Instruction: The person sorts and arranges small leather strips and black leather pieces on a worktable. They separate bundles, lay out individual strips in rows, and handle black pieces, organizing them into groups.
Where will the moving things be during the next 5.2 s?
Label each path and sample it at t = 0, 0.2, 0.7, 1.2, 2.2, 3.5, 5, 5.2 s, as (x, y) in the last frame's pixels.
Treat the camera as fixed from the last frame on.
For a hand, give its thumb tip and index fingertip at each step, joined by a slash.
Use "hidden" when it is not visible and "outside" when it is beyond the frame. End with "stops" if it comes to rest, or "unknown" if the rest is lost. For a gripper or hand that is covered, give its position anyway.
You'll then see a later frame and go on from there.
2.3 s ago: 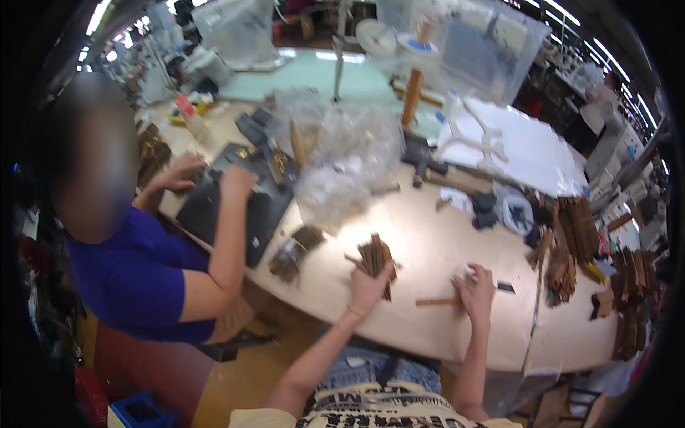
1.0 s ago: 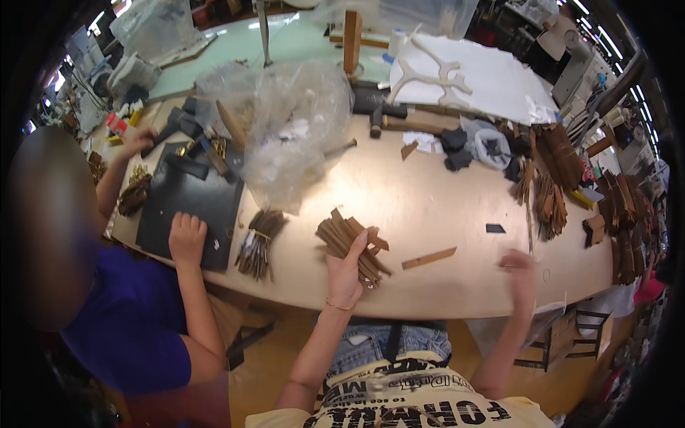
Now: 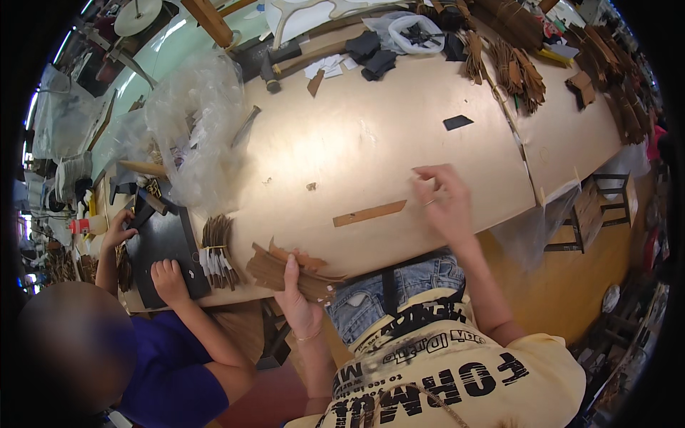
bundle of brown leather strips: (291, 274) (324, 252) (337, 240) (328, 230) (312, 232) hidden (350, 239) (342, 245)
tan leather strip: hidden hidden (345, 215) (353, 169) (412, 160) stops
left hand: (291, 259)/(286, 248) (332, 243)/(324, 229) (346, 226)/(335, 214) (313, 220)/(323, 202) (302, 218)/(306, 201) (289, 211)/(292, 217) (348, 236)/(341, 214) (337, 244)/(331, 223)
right hand: (414, 186)/(417, 174) (417, 193)/(406, 195) (373, 217)/(370, 216) (383, 166)/(385, 161) (436, 206)/(436, 178) (417, 174)/(422, 177) (436, 234)/(435, 231) (417, 224)/(415, 219)

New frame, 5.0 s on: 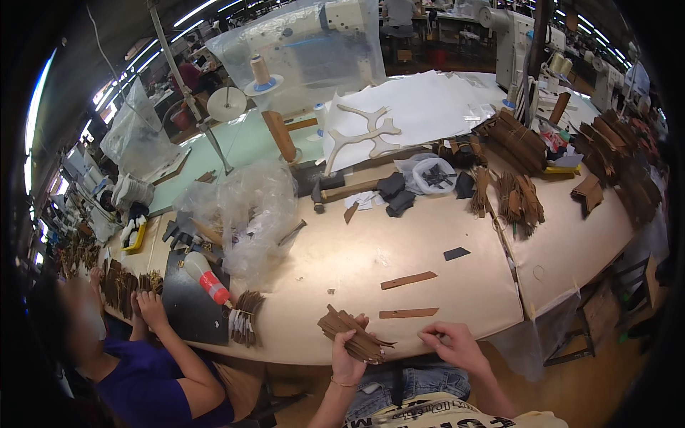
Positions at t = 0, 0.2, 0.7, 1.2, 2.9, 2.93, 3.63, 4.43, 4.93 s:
bundle of brown leather strips: (352, 335) (345, 338) (328, 325) (332, 329) (360, 307) (358, 306) (344, 305) (367, 301) (329, 310)
tan leather strip: hidden hidden hidden hidden (374, 288) (372, 286) (379, 279) (396, 268) (396, 268)
tan leather strip: hidden hidden hidden hidden hidden hidden hidden (379, 281) (381, 264)
left hand: (351, 331)/(350, 315) (341, 336)/(341, 320) (322, 318)/(326, 307) (326, 327)/(327, 311) (365, 297)/(359, 284) (362, 295)/(356, 282) (347, 295)/(338, 285) (371, 291)/(365, 279) (328, 297)/(317, 286)
right hand: (421, 340)/(423, 338) (407, 331)/(407, 327) (401, 337)/(401, 333) (409, 338)/(410, 336) (401, 310)/(398, 301) (400, 309)/(397, 300) (407, 282)/(408, 280) (402, 296)/(399, 294) (405, 260)/(407, 260)

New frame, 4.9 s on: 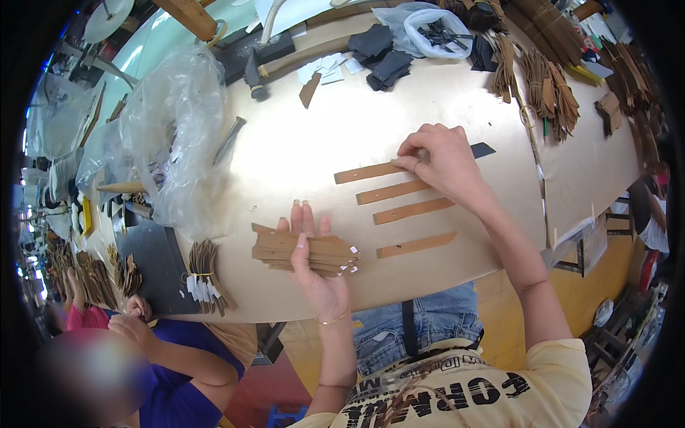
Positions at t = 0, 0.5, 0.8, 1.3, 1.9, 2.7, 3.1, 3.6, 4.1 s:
bundle of brown leather strips: (304, 251) (341, 250) (361, 243) (346, 238) (332, 264) (318, 334) (367, 293) (373, 282) (362, 266)
tan leather strip: (416, 245) (416, 245) (416, 245) (416, 245) (416, 245) (398, 287) (421, 259) stops
tan leather strip: (413, 210) (413, 210) (413, 210) (413, 210) (413, 210) (413, 210) (426, 244) stops
tan leather strip: (370, 171) (397, 189) stops
left hand: (298, 236)/(280, 216) (328, 241)/(330, 206) (356, 237)/(354, 195) (337, 231)/(342, 194) (334, 257)/(333, 218) (305, 336)/(300, 304) (361, 290)/(368, 241) (380, 280)/(385, 239) (370, 256)/(358, 235)
right hand: (402, 157)/(405, 155) (457, 154)/(456, 151) (400, 241)/(392, 230) (379, 228)/(384, 222) (383, 220)/(381, 202) (427, 282)/(430, 276) (445, 247)/(451, 241) (408, 278)/(409, 270) (403, 253)/(408, 250)

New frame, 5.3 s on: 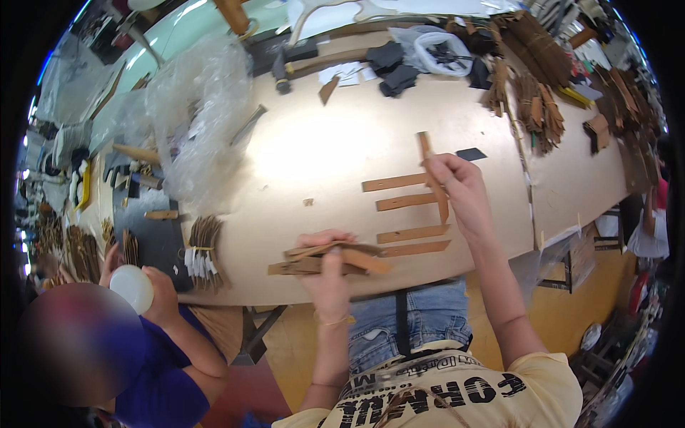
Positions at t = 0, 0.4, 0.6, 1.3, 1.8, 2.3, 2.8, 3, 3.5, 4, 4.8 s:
bundle of brown leather strips: (330, 260) (313, 265) (332, 261) (369, 223) (333, 247) (371, 245) (373, 251) (380, 266) (384, 262) (385, 275) (372, 301)
tan leather strip: (433, 177) (410, 157) (384, 163) (388, 155) (396, 155) stops
tan leather strip: hidden hidden hidden hidden hidden hidden hidden hidden hidden (437, 267) (423, 283)
left hand: (336, 249)/(325, 240) (308, 254)/(302, 241) (327, 248)/(322, 231) (376, 213)/(374, 194) (331, 231)/(327, 211) (390, 237)/(385, 214) (394, 240)/(387, 228) (402, 254)/(399, 246) (397, 248)/(396, 245) (383, 247)/(392, 244) (378, 321)/(377, 304)
right hand: (429, 158)/(419, 170) (402, 155)/(405, 156) (381, 164)/(387, 159) (378, 139)/(380, 130) (458, 118)/(458, 117) (402, 228)/(399, 205) (402, 237)/(411, 231) (414, 248)/(422, 243) (420, 251)/(424, 248) (447, 263)/(451, 261) (440, 280)/(436, 236)

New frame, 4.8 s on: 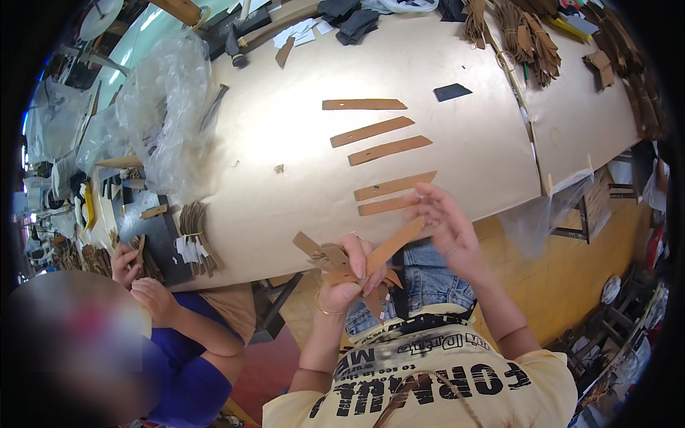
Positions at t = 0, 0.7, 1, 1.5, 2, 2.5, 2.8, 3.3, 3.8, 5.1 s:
bundle of brown leather strips: (345, 267) (335, 237) (305, 208) (360, 177) (415, 148) (319, 181) (302, 178) (267, 214) (296, 210) (339, 255)
tan leather strip: (394, 244) (375, 234) (378, 170) (387, 179) stops
tan leather strip: hidden hidden hidden hidden hidden (352, 167) (333, 156) (331, 79) (355, 79) (362, 104)
tan leather strip: hidden hidden hidden hidden hidden hidden hidden (294, 187) (330, 187) (385, 238)
left hand: (349, 290)/(354, 270) (376, 256)/(374, 240) (338, 198)/(329, 186) (362, 165)/(365, 156) (424, 147)/(400, 133) (333, 162)/(331, 156) (306, 156)/(306, 149) (259, 194)/(255, 184) (296, 188)/(294, 178) (343, 237)/(340, 214)
right hand: (424, 238)/(418, 187) (403, 199)/(399, 156) (410, 162)/(415, 126) (534, 151)/(535, 145) (526, 150)/(519, 136) (382, 180)/(371, 179) (380, 136)/(372, 126) (337, 71)/(331, 70) (382, 66)/(385, 73) (432, 194)/(438, 180)

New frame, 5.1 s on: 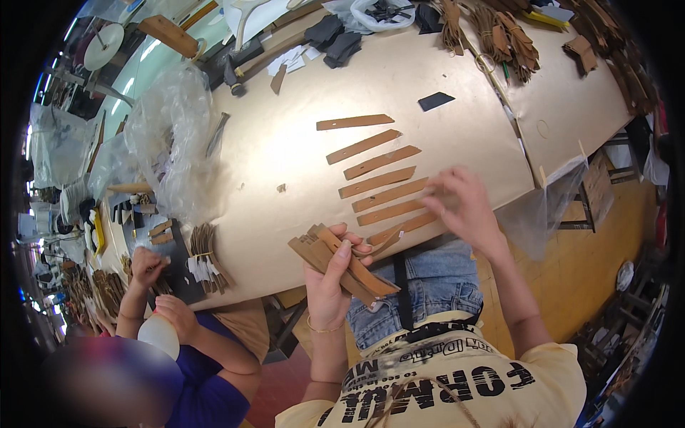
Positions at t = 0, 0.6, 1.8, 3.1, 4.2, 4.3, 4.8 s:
bundle of brown leather strips: (340, 264) (339, 257) (283, 138) (287, 141) (287, 207) (283, 219) (290, 245)
tan leather strip: (383, 245) (380, 236) (322, 101) (332, 103) stops
tan leather strip: (362, 267) (358, 260) (305, 134) (306, 147) (330, 124) (325, 135) (373, 175)
left hand: (342, 247)/(339, 226) (341, 238)/(339, 219) (283, 115)/(278, 106) (290, 118)/(291, 109) (289, 184)/(284, 168) (283, 199)/(279, 183) (286, 224)/(282, 212)
right hand: (426, 200)/(430, 187) (520, 125)/(523, 119) (357, 96)/(352, 91) (356, 102)/(353, 92) (347, 122)/(347, 118) (344, 133)/(342, 126) (403, 167)/(402, 164)

